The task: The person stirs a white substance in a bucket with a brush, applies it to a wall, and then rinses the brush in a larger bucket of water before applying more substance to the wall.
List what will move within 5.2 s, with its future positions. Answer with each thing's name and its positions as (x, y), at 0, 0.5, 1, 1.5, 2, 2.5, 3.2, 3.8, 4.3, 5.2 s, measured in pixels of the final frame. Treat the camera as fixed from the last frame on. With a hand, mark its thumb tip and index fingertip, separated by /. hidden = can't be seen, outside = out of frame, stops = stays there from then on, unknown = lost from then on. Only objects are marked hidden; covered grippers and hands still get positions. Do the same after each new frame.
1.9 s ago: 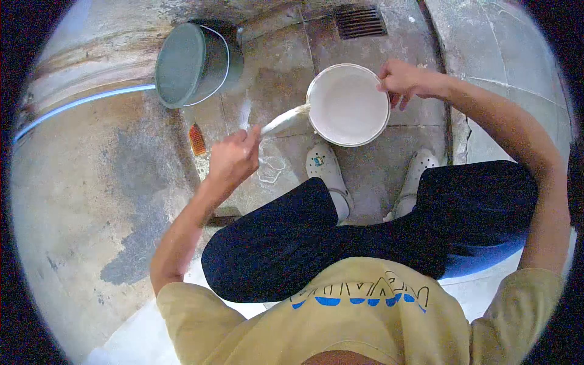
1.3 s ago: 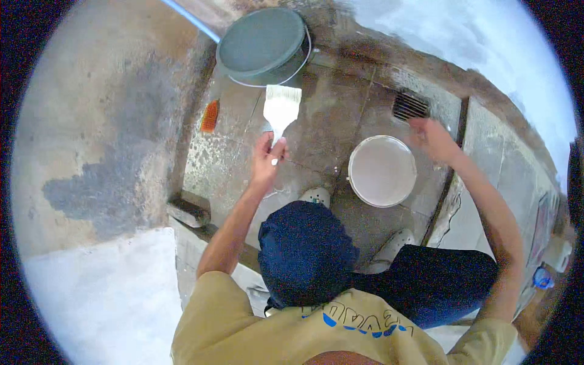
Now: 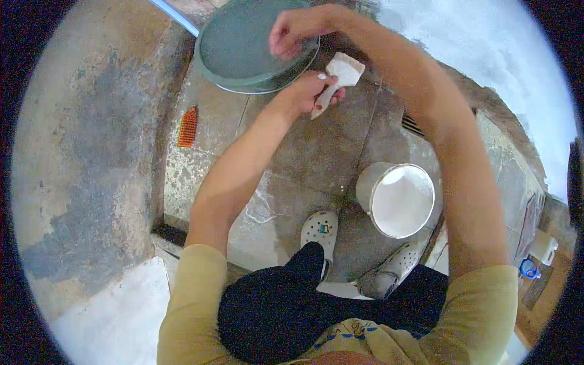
white paintbrush: (336, 80) (337, 83) (307, 94) (318, 79) (331, 83) (331, 72) (330, 75) (329, 77) (327, 73) (320, 85)
left hand: (339, 72)/(340, 77) (340, 78)/(338, 90) (314, 89)/(310, 97) (321, 70)/(322, 79) (342, 81)/(338, 82) (335, 59)/(336, 71) (341, 63)/(350, 65) (326, 58)/(333, 74) (334, 59)/(335, 69) (319, 68)/(326, 80)
right hand: (283, 50)/(279, 51) (290, 30)/(280, 28) (323, 13)/(315, 16) (324, 46)/(314, 47) (284, 32)/(278, 27) (286, 37)/(281, 35) (318, 86)/(334, 60) (294, 47)/(285, 50) (280, 39)/(279, 42) (286, 46)/(283, 51)

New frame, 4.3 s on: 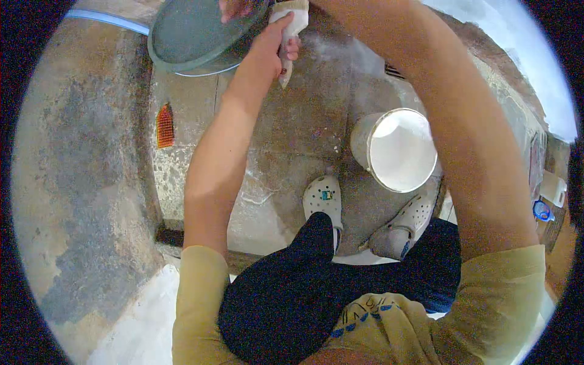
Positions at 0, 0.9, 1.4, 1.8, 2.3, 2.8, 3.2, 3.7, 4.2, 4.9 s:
white paintbrush: (289, 29) (283, 43) (285, 34) (277, 40) (281, 42) (275, 44) (282, 45) (281, 43) (281, 41) (285, 40)
left hand: (293, 12)/(296, 24) (277, 25)/(289, 36) (281, 19)/(286, 28) (298, 31)/(288, 40) (279, 22)/(287, 41) (271, 26)/(279, 45) (282, 20)/(286, 42) (271, 18)/(284, 40) (284, 20)/(289, 43) (277, 21)/(287, 41)
right hand: (231, 9)/(231, 13) (234, 10)/(233, 17) (251, 13)/(253, 23) (217, 19)/(224, 9) (226, 9)/(230, 7) (228, 17)/(239, 29) (227, 17)/(229, 21) (219, 13)/(225, 12) (237, 12)/(245, 19) (244, 8)/(247, 14)

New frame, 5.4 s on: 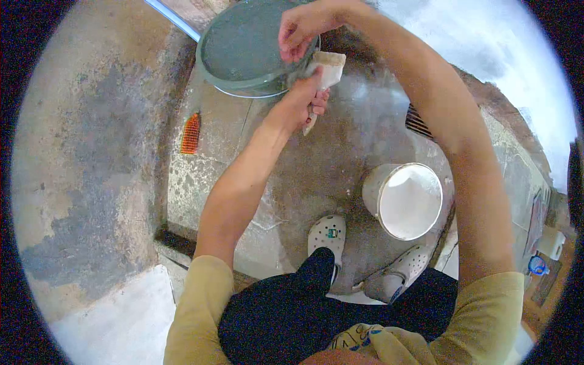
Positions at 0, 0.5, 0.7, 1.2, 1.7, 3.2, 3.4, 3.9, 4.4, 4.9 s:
white paintbrush: (324, 80) (320, 85) (316, 88) (311, 95) (316, 86) (373, 104) (377, 106) (395, 102) (449, 94) (494, 95)
left hand: (326, 67)/(328, 82) (317, 74)/(324, 90) (320, 81)/(321, 91) (331, 98)/(320, 97) (328, 77)/(330, 81) (272, 47)/(264, 46) (265, 50)/(261, 51) (259, 50)/(256, 47) (267, 56)/(268, 51) outside
right hand: (288, 51)/(288, 60) (271, 51)/(278, 49) (283, 63)/(278, 73) (275, 45)/(276, 39) (276, 49)/(278, 50) (400, 100)/(400, 93) (402, 103)/(402, 96) (421, 99)/(419, 92) (475, 84)/(475, 79) (519, 84)/(514, 86)

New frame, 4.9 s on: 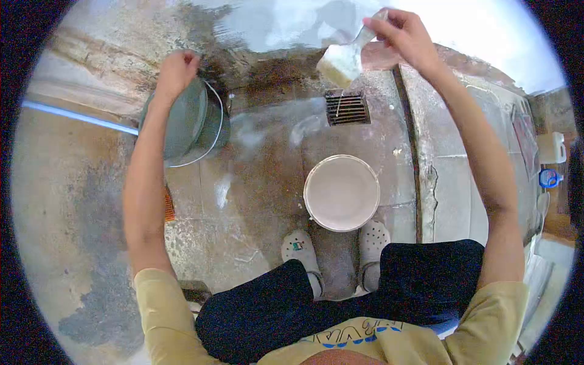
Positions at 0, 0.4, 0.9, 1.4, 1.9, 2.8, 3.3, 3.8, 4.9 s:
white paintbrush: (352, 53) (402, 97) (352, 68) (328, 100) (318, 107) (342, 96) (343, 84) hidden (350, 70)
left hand: (200, 55)/(195, 59) (284, 117)/(271, 113) (342, 58)/(357, 74) (317, 113)/(309, 108) (310, 102)/(299, 103) (337, 101)/(325, 99) (338, 98)/(328, 96) unknown
right hand: (368, 20)/(372, 27) (388, 78)/(397, 74) (358, 77)/(359, 62) (391, 63)/(400, 64) (390, 67)/(402, 67) (389, 73)/(400, 71) (392, 76)/(399, 72) unknown

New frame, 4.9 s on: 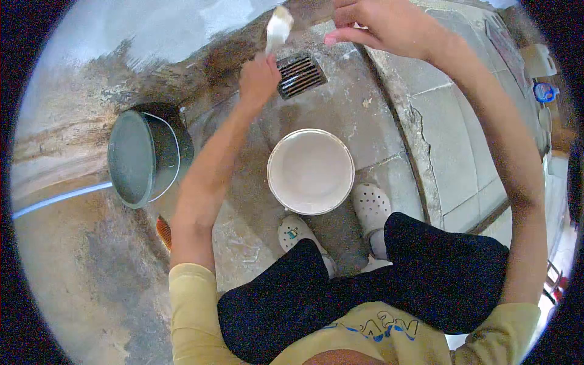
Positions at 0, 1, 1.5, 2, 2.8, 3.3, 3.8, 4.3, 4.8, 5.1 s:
white paintbrush: (276, 36) (285, 70) (251, 108) (214, 184) (195, 123) (227, 122) (214, 143) (277, 156) (297, 163) (295, 167)
left hand: (277, 58)/(268, 63) (272, 78)/(266, 83) (228, 122)/(220, 125) (199, 188)/(196, 191) (190, 143)/(183, 147) (219, 145)/(214, 147) (217, 152)/(209, 148) (240, 164)/(234, 153) (261, 174)/(255, 156) (262, 177)/(260, 158)
right hand: (339, 38)/(359, 28) (359, 39)/(379, 29) (407, 115)/(402, 103) (436, 120)/(431, 97) (380, 114)/(373, 92) (285, 299)/(261, 295) (408, 225)/(400, 205) (426, 229)/(418, 220) (396, 229)/(397, 225) (393, 223)/(399, 221)

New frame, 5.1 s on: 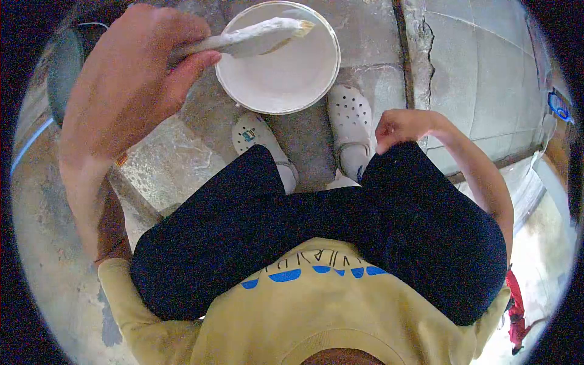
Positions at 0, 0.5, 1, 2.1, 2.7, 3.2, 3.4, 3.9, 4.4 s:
white paintbrush: (248, 39) (251, 44) (254, 50) (286, 54) (283, 57) (297, 42) (286, 60) (293, 45) (293, 55)
left hand: (193, 57)/(189, 26) (206, 62)/(200, 35) (207, 65)/(203, 41) (263, 64)/(255, 66) (274, 72)/(269, 70) (283, 58)/(277, 57) (281, 74)/(275, 72) (276, 59)/(271, 58) (273, 67)/(269, 66)
right hand: (377, 142)/(384, 142) (374, 134)/(387, 140) (383, 140)/(387, 143) (393, 163)/(379, 139) (349, 166)/(340, 156) (347, 158)/(336, 148) (347, 161)/(335, 153) (419, 77)/(406, 60) (410, 78)/(403, 57)

